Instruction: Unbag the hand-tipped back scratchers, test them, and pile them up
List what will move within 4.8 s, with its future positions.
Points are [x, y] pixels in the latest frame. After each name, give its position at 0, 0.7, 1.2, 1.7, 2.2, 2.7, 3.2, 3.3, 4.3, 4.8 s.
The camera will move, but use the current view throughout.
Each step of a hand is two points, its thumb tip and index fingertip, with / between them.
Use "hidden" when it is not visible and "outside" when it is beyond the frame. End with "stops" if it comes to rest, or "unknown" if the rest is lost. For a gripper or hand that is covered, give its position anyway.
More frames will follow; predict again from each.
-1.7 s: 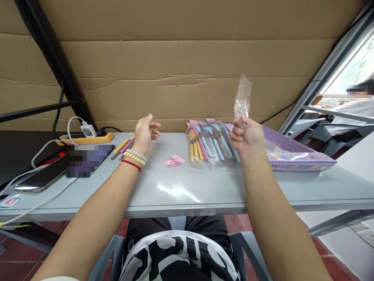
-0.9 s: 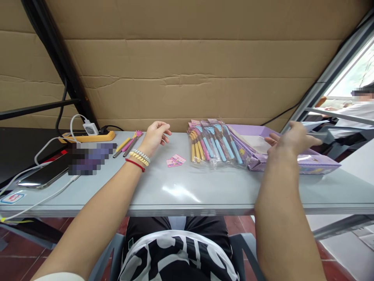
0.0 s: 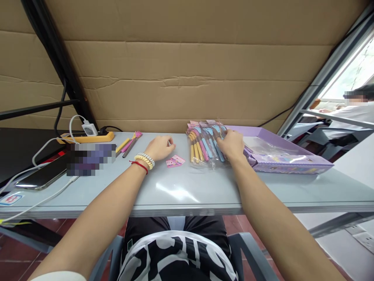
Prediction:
blue hand-tipped back scratcher: [227, 136] [224, 137] [179, 137] [166, 131] [165, 128] [166, 127] [169, 126] [172, 126] [226, 107] [211, 122]
clear plastic bag: [226, 135] [222, 134] [173, 132] [162, 129] [160, 126] [160, 124] [162, 124] [163, 125] [152, 173] [154, 186]
blue handle grip: hidden hidden hidden [180, 137] [178, 134] [179, 133] [182, 130] [184, 130] [230, 115] [202, 133]
small pink paper label: hidden [208, 118] [155, 120] [134, 118] [129, 116] [130, 116] [134, 117] [135, 120] [147, 134] [162, 147]
left hand: [174, 145]/[172, 147] [174, 150]/[172, 151] [185, 137]/[183, 146] [168, 128]/[166, 131] [165, 124]/[162, 128] [166, 123]/[164, 128] [164, 120]/[165, 126] [159, 117]/[162, 124] [148, 133]/[145, 134] [165, 134]/[162, 134]
right hand: [219, 138]/[222, 134] [221, 139]/[222, 140] [186, 146]/[186, 146] [194, 138]/[194, 139] [198, 142]/[195, 141] [193, 138]/[191, 136] [195, 136]/[193, 136] [197, 133]/[196, 135] [231, 121]/[234, 122] [194, 137]/[193, 141]

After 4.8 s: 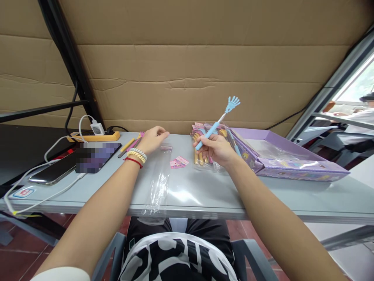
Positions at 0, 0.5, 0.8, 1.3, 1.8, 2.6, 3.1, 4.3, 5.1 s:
blue hand-tipped back scratcher: [217, 124] [205, 138] [193, 143] [192, 143] [212, 134] [237, 128] [244, 129] [274, 128] [246, 113]
blue handle grip: [207, 135] [190, 144] [184, 147] [184, 146] [184, 146] [196, 153] [200, 151] [187, 149] hidden
left hand: [169, 135]/[167, 135] [188, 151]/[179, 158] [187, 151]/[182, 155] [192, 149]/[183, 152] [191, 147]/[180, 151] [209, 160]/[202, 157] [213, 155]/[198, 163] [198, 155]/[180, 155] [137, 139]/[131, 140]
right hand: [199, 139]/[198, 143] [203, 129]/[201, 139] [196, 135]/[195, 141] [191, 140]/[191, 143] [228, 118]/[229, 125] [204, 136]/[218, 147] [206, 134]/[225, 143] [241, 122]/[253, 137] [216, 129]/[227, 139]

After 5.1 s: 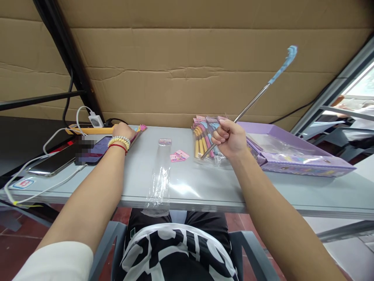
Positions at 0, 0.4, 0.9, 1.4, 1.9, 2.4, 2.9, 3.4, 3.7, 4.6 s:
blue hand-tipped back scratcher: [251, 104] [255, 103] [225, 124] [205, 135] [195, 139] [148, 135] [147, 133] stops
left hand: [137, 132]/[131, 133] [143, 119]/[141, 121] [182, 132]/[168, 140] [182, 135]/[168, 142] [188, 143]/[187, 143] [148, 136]/[146, 134] [145, 136]/[140, 135] [145, 135]/[134, 133] stops
right hand: [219, 122]/[230, 132] [222, 115]/[228, 133] [257, 108]/[240, 119] [222, 120]/[227, 125] [204, 129]/[214, 127] [202, 131]/[208, 127] [197, 138]/[200, 133] [196, 140]/[198, 137] [195, 141]/[198, 138] [194, 142]/[197, 142]

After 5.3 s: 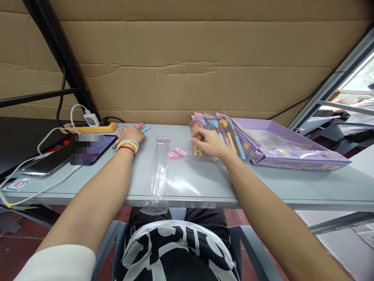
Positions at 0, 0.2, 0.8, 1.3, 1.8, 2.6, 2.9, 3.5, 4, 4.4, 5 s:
blue hand-tipped back scratcher: [143, 130] [143, 130] [143, 131] [136, 136] stops
clear plastic bag: [160, 174] [160, 174] [160, 174] [160, 173] [163, 178] [182, 200] [158, 193] [161, 197] [161, 191] [166, 171] [171, 172]
small pink paper label: [163, 140] [163, 140] [163, 140] [165, 139] [165, 136] [189, 138] [190, 143] [190, 144] [191, 142] [205, 126] hidden
left hand: [142, 134]/[136, 132] [141, 134]/[136, 132] [142, 133]/[134, 130] [164, 139]/[154, 140] [165, 140]/[158, 141] [190, 143]/[185, 146] [189, 145]/[187, 140] [186, 143]/[195, 132] [189, 145]/[193, 128] [177, 131]/[178, 119] [185, 133]/[183, 127]
right hand: [192, 140]/[194, 141] [192, 141]/[194, 141] [192, 142]/[195, 143] [195, 138]/[197, 141] [194, 139]/[196, 141] [194, 143]/[189, 133] [197, 142]/[194, 131] [193, 138]/[196, 135] [193, 138]/[196, 141] [208, 122]/[210, 127] [194, 127]/[191, 136]

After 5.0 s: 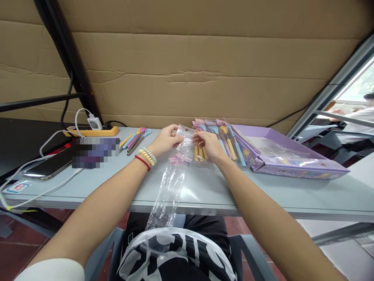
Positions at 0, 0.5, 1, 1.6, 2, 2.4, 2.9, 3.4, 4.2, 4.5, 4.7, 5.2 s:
clear plastic bag: [172, 177] [189, 160] [241, 113] [289, 156] stops
small pink paper label: hidden hidden [185, 159] [185, 159] [185, 159] [185, 159] [176, 154] stops
blue hand-tipped back scratcher: hidden hidden [221, 143] [221, 143] [221, 143] [215, 136] [215, 135] [180, 133] [168, 125] [169, 125] [170, 125] [204, 121]
clear plastic bag with pink label: hidden hidden [221, 142] [221, 142] [221, 142] [214, 135] [214, 134] [174, 129] [162, 122] stops
left hand: [186, 139]/[184, 133] [167, 124]/[165, 128] [168, 116]/[165, 120] [188, 147]/[184, 145] [179, 147]/[178, 146] [183, 154]/[182, 150] [177, 159]/[177, 150] [191, 134]/[189, 144] [176, 122]/[173, 128] [181, 122]/[177, 130] [165, 113]/[167, 121] [140, 118]/[141, 116]
right hand: [195, 133]/[193, 142] [186, 145]/[188, 139] [230, 124]/[234, 123] [283, 120]/[257, 118] [215, 138]/[216, 135] [208, 140]/[214, 142] [213, 143]/[214, 145] [196, 141]/[197, 145] [194, 140]/[194, 140] [193, 139]/[194, 141] [196, 137]/[198, 139] [234, 122]/[234, 125]

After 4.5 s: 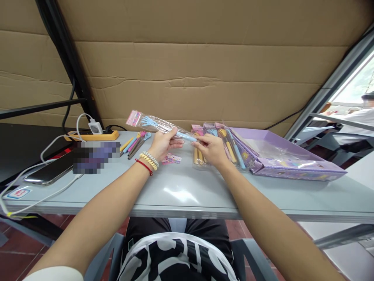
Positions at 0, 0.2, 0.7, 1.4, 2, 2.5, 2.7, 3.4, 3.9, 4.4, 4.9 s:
blue hand-tipped back scratcher: [169, 130] [170, 129] [203, 125] [227, 108] [214, 128] [205, 140] [208, 142] [204, 135] [214, 130] [242, 132] [251, 133]
clear plastic bag with pink label: [163, 127] [164, 127] [164, 125] [149, 157] [159, 177] stops
left hand: [180, 126]/[177, 134] [164, 117]/[167, 125] [140, 122]/[141, 121] [149, 128]/[148, 127] [165, 138]/[162, 131] [183, 144]/[181, 150] [187, 146]/[189, 150] [187, 140]/[183, 149] [182, 137]/[170, 149] [204, 154]/[201, 153] [211, 158]/[196, 159]
right hand: [192, 142]/[194, 144] [195, 141]/[197, 143] [232, 125]/[233, 128] [233, 126]/[237, 126] [200, 133]/[200, 140] [211, 126]/[206, 139] [216, 123]/[213, 144] [199, 133]/[201, 136] [231, 117]/[230, 126] [209, 127]/[217, 147] [205, 134]/[223, 147]

